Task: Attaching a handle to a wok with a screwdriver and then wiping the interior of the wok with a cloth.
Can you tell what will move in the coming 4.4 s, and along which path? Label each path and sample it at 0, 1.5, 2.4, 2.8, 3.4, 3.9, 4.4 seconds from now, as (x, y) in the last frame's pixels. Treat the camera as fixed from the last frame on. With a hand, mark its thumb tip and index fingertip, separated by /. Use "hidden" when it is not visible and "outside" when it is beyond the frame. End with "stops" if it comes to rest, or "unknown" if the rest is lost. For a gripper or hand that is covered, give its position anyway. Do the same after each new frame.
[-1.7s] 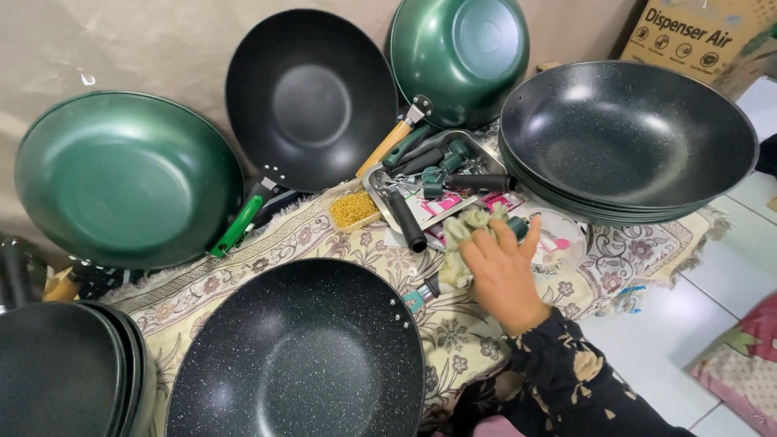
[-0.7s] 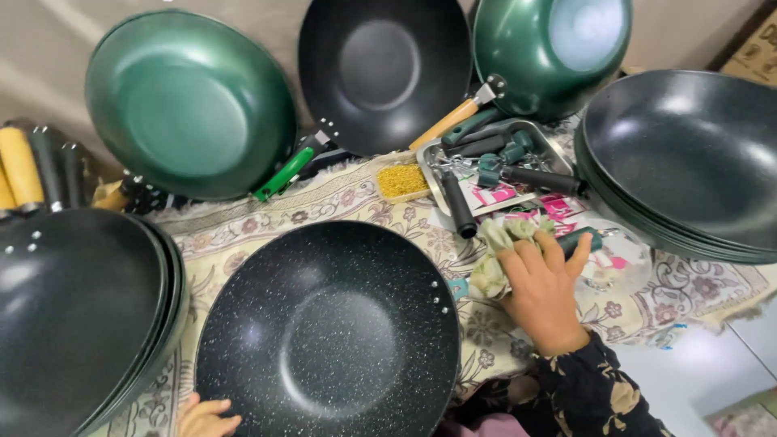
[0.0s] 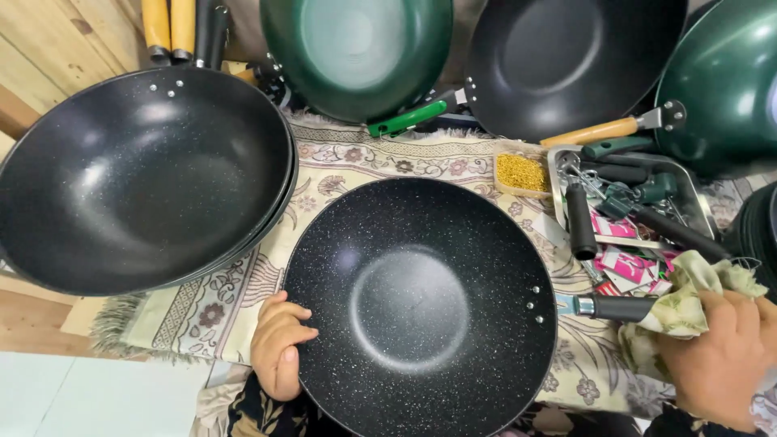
green wok with speckled black interior: (419, 308) (411, 313) (417, 309) (428, 340) (469, 374) (498, 372) (500, 295)
pale green floral cloth: (686, 303) (604, 278) (508, 420) (550, 385) (603, 375) (622, 358) (624, 251)
left hand: (298, 347)/(315, 339) (300, 345)/(315, 338) (299, 336)/(302, 288) (293, 379)/(286, 350) (354, 318)/(349, 270) (359, 353)/(356, 300) (380, 298)/(356, 255)
right hand: (666, 314)/(699, 290) (595, 309)/(606, 281) (521, 396)/(507, 373) (550, 387)/(540, 346) (601, 403)/(610, 355) (620, 390)/(623, 335) (629, 294)/(635, 229)

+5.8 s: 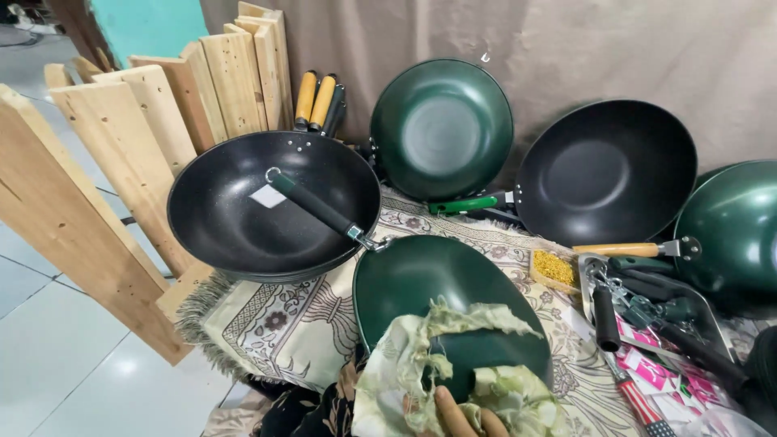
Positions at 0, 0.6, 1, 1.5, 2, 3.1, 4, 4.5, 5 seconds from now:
green wok with speckled black interior: (452, 316) (453, 313) (476, 306) (490, 294) (482, 296) (500, 310) (500, 305) (490, 302) (484, 325)
pale green floral cloth: (443, 376) (490, 380) (514, 376) (541, 374) (501, 318) (589, 238) (483, 279) (562, 321) (563, 298)
left hand: (402, 276)/(415, 242) (348, 303)/(392, 283) (406, 290)/(409, 260) (422, 246)/(433, 239) (416, 257)/(421, 238) (428, 250)/(436, 239) (419, 250)/(427, 241) (419, 253)/(427, 241) (408, 254)/(419, 243)
right hand: (445, 406)/(441, 393) outside/(464, 436) (477, 426)/(481, 409) (548, 426)/(572, 381) (485, 348)/(485, 300) (654, 225)/(664, 210) (457, 301)/(461, 268) (564, 328)/(574, 301) (564, 292)/(576, 277)

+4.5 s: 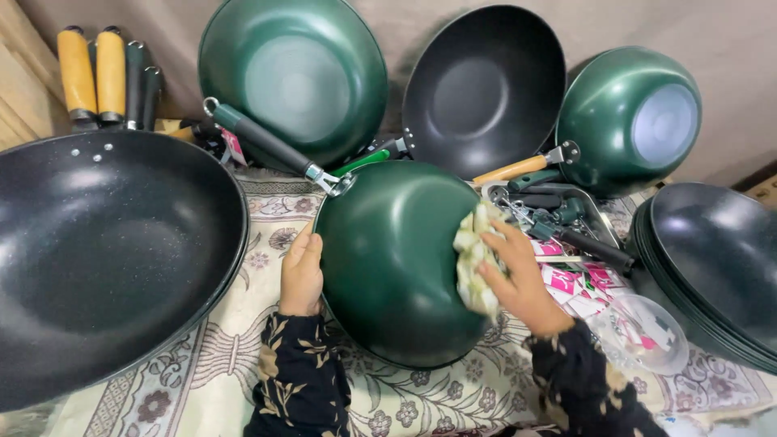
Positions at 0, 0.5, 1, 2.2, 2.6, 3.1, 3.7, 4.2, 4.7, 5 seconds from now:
green wok with speckled black interior: (404, 262) (406, 285) (404, 285) (411, 282) (410, 273) (404, 278) (410, 270) (416, 272) (414, 269) (415, 261)
pale green floral cloth: (477, 261) (472, 235) (457, 239) (429, 196) (392, 298) (483, 266) (450, 312) (490, 226) (408, 280) (405, 288)
right hand: (481, 268)/(483, 237) (472, 230)/(479, 209) (445, 257)/(454, 208) (419, 201)/(423, 173) (379, 354)/(369, 302) (473, 286)/(476, 242) (435, 370)/(437, 320) (479, 228)/(489, 194) (393, 335)/(384, 273) (390, 359)/(372, 313)

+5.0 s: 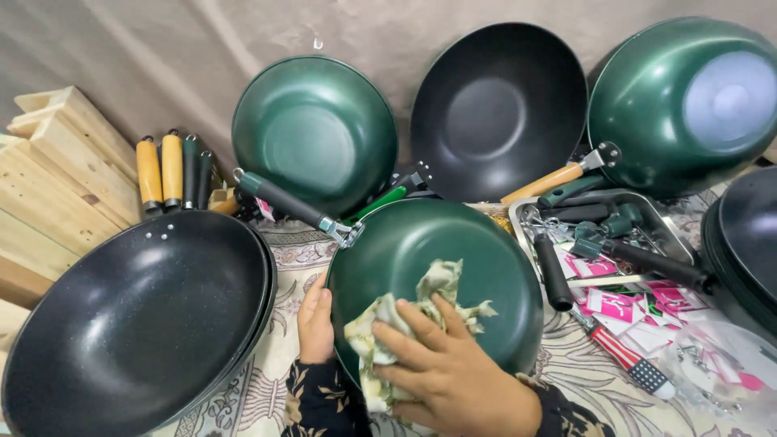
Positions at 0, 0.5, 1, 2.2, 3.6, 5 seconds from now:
green wok with speckled black interior: (435, 301) (434, 316) (437, 322) (440, 325) (419, 383) (422, 377)
pale green floral cloth: (407, 337) (380, 273) (495, 254) (481, 246) (391, 280) (367, 390)
left hand: (327, 294)/(331, 272) (333, 295)/(339, 267) (327, 292)/(334, 271) (332, 294)/(341, 274) (308, 376)/(306, 337) (310, 395)/(306, 350)
right hand: (399, 410)/(374, 366) (366, 314)/(359, 276) (487, 253)/(492, 232) (471, 243)/(478, 223) (382, 295)/(371, 262) outside/(337, 383)

